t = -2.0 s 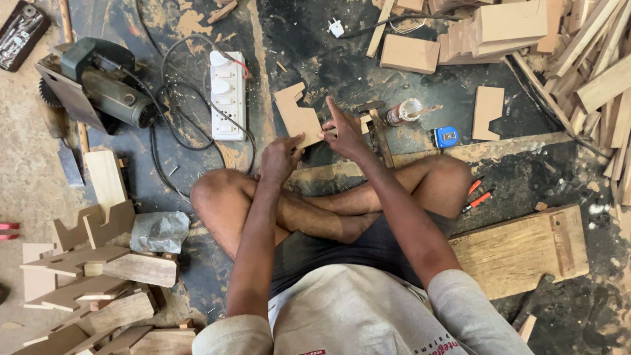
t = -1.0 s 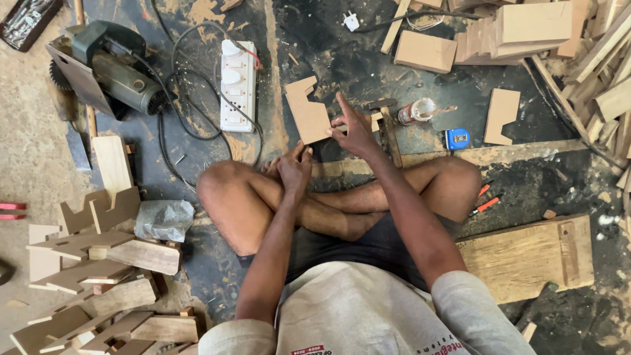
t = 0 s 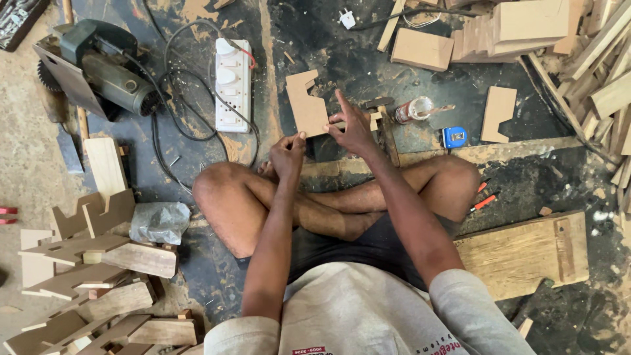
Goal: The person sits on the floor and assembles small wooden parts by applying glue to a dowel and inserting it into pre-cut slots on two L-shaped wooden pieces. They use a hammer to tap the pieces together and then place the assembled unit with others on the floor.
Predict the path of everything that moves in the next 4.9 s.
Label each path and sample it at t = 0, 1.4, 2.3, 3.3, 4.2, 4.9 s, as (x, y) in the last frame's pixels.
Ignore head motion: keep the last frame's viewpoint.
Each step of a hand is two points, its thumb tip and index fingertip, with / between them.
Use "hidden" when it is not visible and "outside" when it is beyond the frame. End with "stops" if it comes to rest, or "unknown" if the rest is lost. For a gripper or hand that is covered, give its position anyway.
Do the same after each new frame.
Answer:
notched MDF piece: (307, 105) (311, 100) (328, 93) (329, 93) (319, 101) (307, 104)
left hand: (302, 130)/(299, 133) (307, 139)/(312, 119) (205, 204)/(196, 199) (197, 203)/(195, 197) (185, 189)/(187, 183) (289, 137)/(292, 128)
right hand: (322, 126)/(337, 82) (322, 122)/(340, 76) (340, 116)/(360, 74) (340, 116)/(360, 74) (330, 122)/(350, 81) (319, 129)/(341, 88)

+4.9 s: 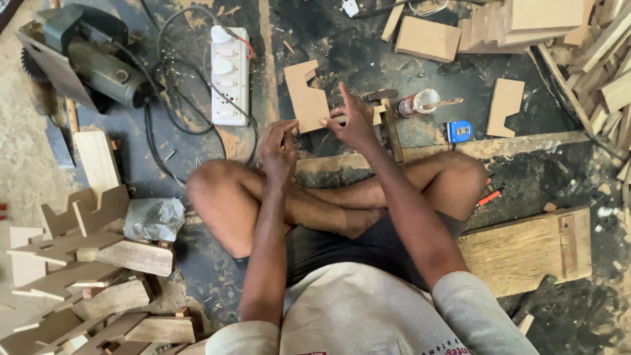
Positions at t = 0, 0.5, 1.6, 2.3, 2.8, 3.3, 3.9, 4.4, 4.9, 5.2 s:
hammer with wooden handle: (389, 122) (389, 122) (389, 122) (389, 122) (389, 122) (398, 116) (330, 135) (335, 129) stops
left hand: (288, 130)/(292, 121) (294, 133)/(290, 121) (299, 133)/(302, 130) (299, 132)/(299, 132) (303, 133)/(296, 122) (306, 131)/(301, 123) stops
right hand: (319, 122)/(342, 79) (316, 126)/(338, 85) (314, 126)/(336, 84) (316, 126)/(336, 85) (380, 154)/(398, 119) (397, 148)/(412, 126) (350, 163)/(345, 136) (352, 156)/(352, 129) stops

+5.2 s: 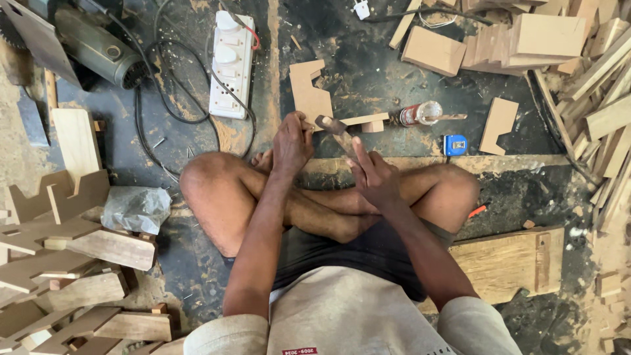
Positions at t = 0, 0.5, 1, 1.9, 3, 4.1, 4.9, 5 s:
hammer with wooden handle: (344, 139) (342, 131) (338, 92) stops
left hand: (307, 128)/(302, 118) (305, 130)/(300, 119) (304, 135)/(293, 114) (306, 132)/(311, 118) (301, 136)/(299, 125) (299, 132)/(303, 123) (301, 138)/(298, 123) (304, 141)/(295, 122)
right hand: (349, 159)/(355, 136) (341, 156)/(354, 126) (320, 126)/(352, 86) (322, 124)/(353, 82) (319, 122)/(351, 81) stops

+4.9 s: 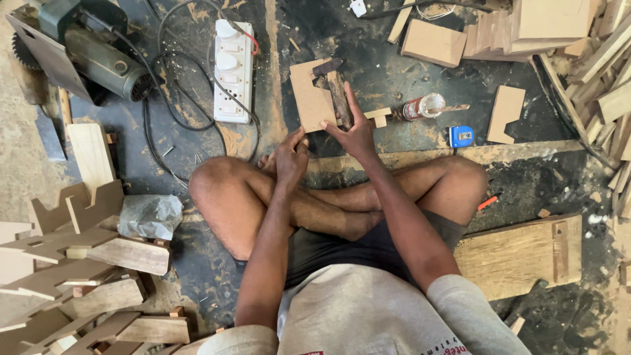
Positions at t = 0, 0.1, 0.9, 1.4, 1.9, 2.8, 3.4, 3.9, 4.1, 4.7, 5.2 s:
hammer with wooden handle: (336, 90) (336, 90) (333, 91) (333, 91) (334, 92) (343, 138) (336, 143) (347, 142) (333, 143) (359, 154) (334, 139)
left hand: (306, 139)/(302, 124) (310, 141)/(300, 123) (303, 136)/(307, 122) (310, 113)/(290, 95) (316, 117)/(308, 105) stops
right hand: (321, 124)/(348, 80) (322, 125)/(348, 82) (320, 124)/(347, 80) (320, 124)/(345, 82) (324, 125)/(348, 84) (351, 164)/(355, 138) (346, 170)/(348, 142) (351, 163)/(358, 138) (344, 171)/(346, 144) (354, 168)/(371, 146) (344, 167)/(347, 142)

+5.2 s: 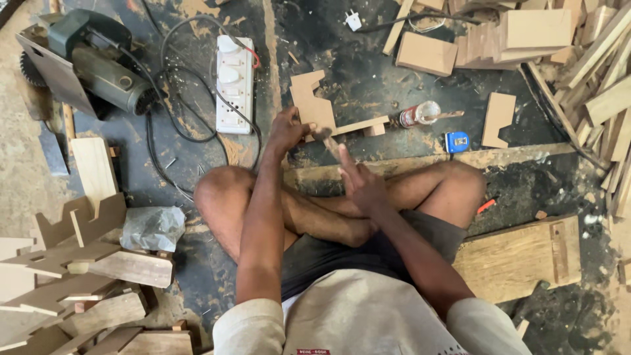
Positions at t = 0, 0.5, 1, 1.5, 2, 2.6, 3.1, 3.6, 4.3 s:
hammer with wooden handle: (333, 148) (357, 154) (333, 149) (350, 148) (330, 147) (328, 147) (330, 147) (355, 131) (329, 109)
left hand: (316, 125)/(311, 114) (316, 125)/(310, 114) (316, 126)/(310, 118) (314, 122)/(310, 114) (316, 122)/(310, 116) (316, 123)/(310, 118) (313, 123)/(305, 119) (310, 142)/(303, 109) (298, 144)/(301, 112)
right hand: (343, 175)/(346, 150) (356, 173)/(369, 153) (344, 176)/(345, 150) (351, 171)/(362, 148) (342, 177)/(343, 150) (340, 174)/(340, 148) (341, 172)/(342, 145) (347, 149)/(366, 121) (327, 134)/(338, 98)

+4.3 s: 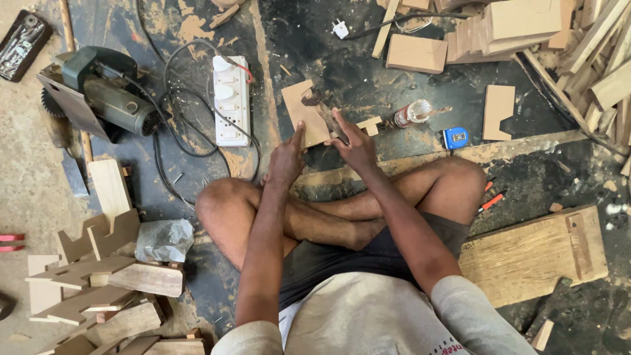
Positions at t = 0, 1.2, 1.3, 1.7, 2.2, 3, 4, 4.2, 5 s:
hammer with wooden handle: (326, 115) (339, 109) (342, 106) (385, 119) (395, 139) (373, 152) (365, 152) stops
left hand: (300, 152)/(301, 121) (312, 141)/(314, 115) (322, 148)/(307, 113) (203, 201)/(197, 196) (211, 208)/(210, 209) (172, 196)/(163, 189) (305, 150)/(303, 140) (304, 149)/(303, 141) (311, 149)/(307, 143)
right hand: (327, 140)/(333, 104) (337, 128)/(346, 93) (341, 125)/(351, 92) (377, 140)/(396, 112) (389, 159)/(405, 133) (370, 173)/(383, 148) (362, 174)/(376, 150) stops

